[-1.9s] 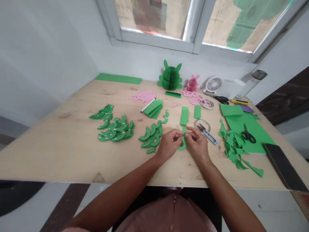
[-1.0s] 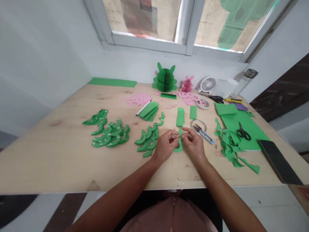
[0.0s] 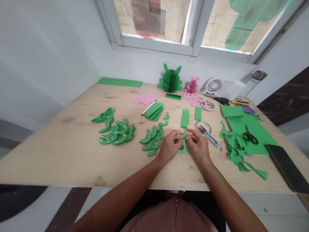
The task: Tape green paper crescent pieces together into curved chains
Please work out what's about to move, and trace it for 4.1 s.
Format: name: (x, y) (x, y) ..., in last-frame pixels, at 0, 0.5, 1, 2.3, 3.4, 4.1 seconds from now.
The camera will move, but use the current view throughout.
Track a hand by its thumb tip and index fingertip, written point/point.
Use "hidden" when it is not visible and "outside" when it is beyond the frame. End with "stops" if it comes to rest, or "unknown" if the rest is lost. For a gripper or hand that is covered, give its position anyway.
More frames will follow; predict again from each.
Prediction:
blue-handled thread snips: (209, 137) (209, 137) (207, 133) (219, 126) (225, 126) (225, 127)
left hand: (182, 141)/(183, 136) (182, 141)/(182, 134) (177, 142)/(181, 133) (195, 139)/(197, 137) (202, 138)/(204, 140) (200, 137)/(201, 138)
right hand: (186, 138)/(186, 131) (187, 137)/(186, 130) (203, 130)/(203, 126) (216, 129)/(217, 128) (218, 129)/(217, 128) (216, 129)/(217, 132)

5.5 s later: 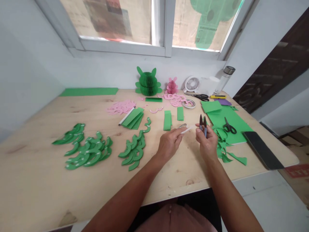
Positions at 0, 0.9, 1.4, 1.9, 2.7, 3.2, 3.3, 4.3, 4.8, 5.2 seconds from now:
blue-handled thread snips: (203, 126) (204, 129) (204, 127) (202, 124) (194, 127) (192, 126) (192, 126) (193, 127) (193, 126) (194, 125)
right hand: (197, 130)/(196, 125) (197, 132)/(194, 130) (198, 131)/(197, 128) (199, 128)/(195, 125) (196, 128)/(189, 129) (195, 128)/(188, 130) (195, 128)/(188, 130) (195, 128)/(189, 131) (195, 128)/(190, 131) (195, 128)/(191, 129)

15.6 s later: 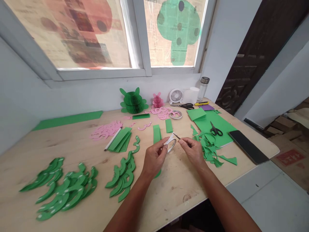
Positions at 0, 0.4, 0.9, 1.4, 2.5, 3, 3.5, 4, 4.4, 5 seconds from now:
blue-handled thread snips: (178, 137) (178, 137) (178, 137) (181, 135) (176, 140) (173, 143) (174, 144) (175, 143) (175, 148) (176, 148)
thin white tape roll: (170, 144) (170, 143) (170, 143) (169, 143) (175, 151) (174, 151) (175, 150) stops
small snippet of white tape: hidden hidden hidden hidden hidden hidden (165, 142) (159, 140) (155, 138) (157, 140)
left hand: (167, 147)/(170, 139) (167, 147)/(170, 139) (166, 147)/(169, 139) (167, 147)/(169, 139) (168, 142)/(168, 139) (166, 142)/(166, 142) (165, 142)/(165, 144) (158, 139)/(158, 140) stops
right hand: (179, 141)/(177, 143) (179, 141)/(177, 143) (179, 142)/(177, 143) (183, 139)/(180, 141) (177, 145)/(175, 145) (174, 148)/(171, 146) (173, 149)/(171, 148) (173, 149)/(173, 146) (174, 151)/(174, 148) (173, 152)/(176, 149)

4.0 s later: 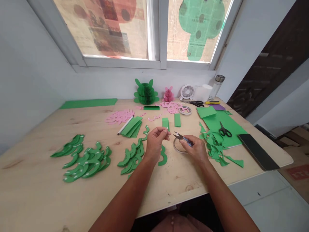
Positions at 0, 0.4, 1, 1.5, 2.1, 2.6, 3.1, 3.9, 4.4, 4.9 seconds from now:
blue-handled thread snips: (182, 137) (182, 142) (182, 142) (182, 144) (194, 150) stops
small snippet of white tape: (168, 131) (165, 129) (166, 131) (170, 140) (166, 143) (165, 147) (169, 144) (168, 145) stops
left hand: (168, 130)/(167, 131) (165, 129)/(165, 130) (167, 130)/(166, 131) (171, 139)/(169, 139) (164, 147)/(164, 149) (164, 149)/(164, 151) (159, 147)/(162, 142) (160, 153)/(161, 155) (163, 151)/(163, 153) (166, 150)/(164, 147)
right hand: (181, 142)/(181, 139) (180, 145)/(181, 142) (180, 146)/(182, 143) (184, 139)/(181, 139) (169, 144)/(167, 145) (168, 147)/(167, 150) stops

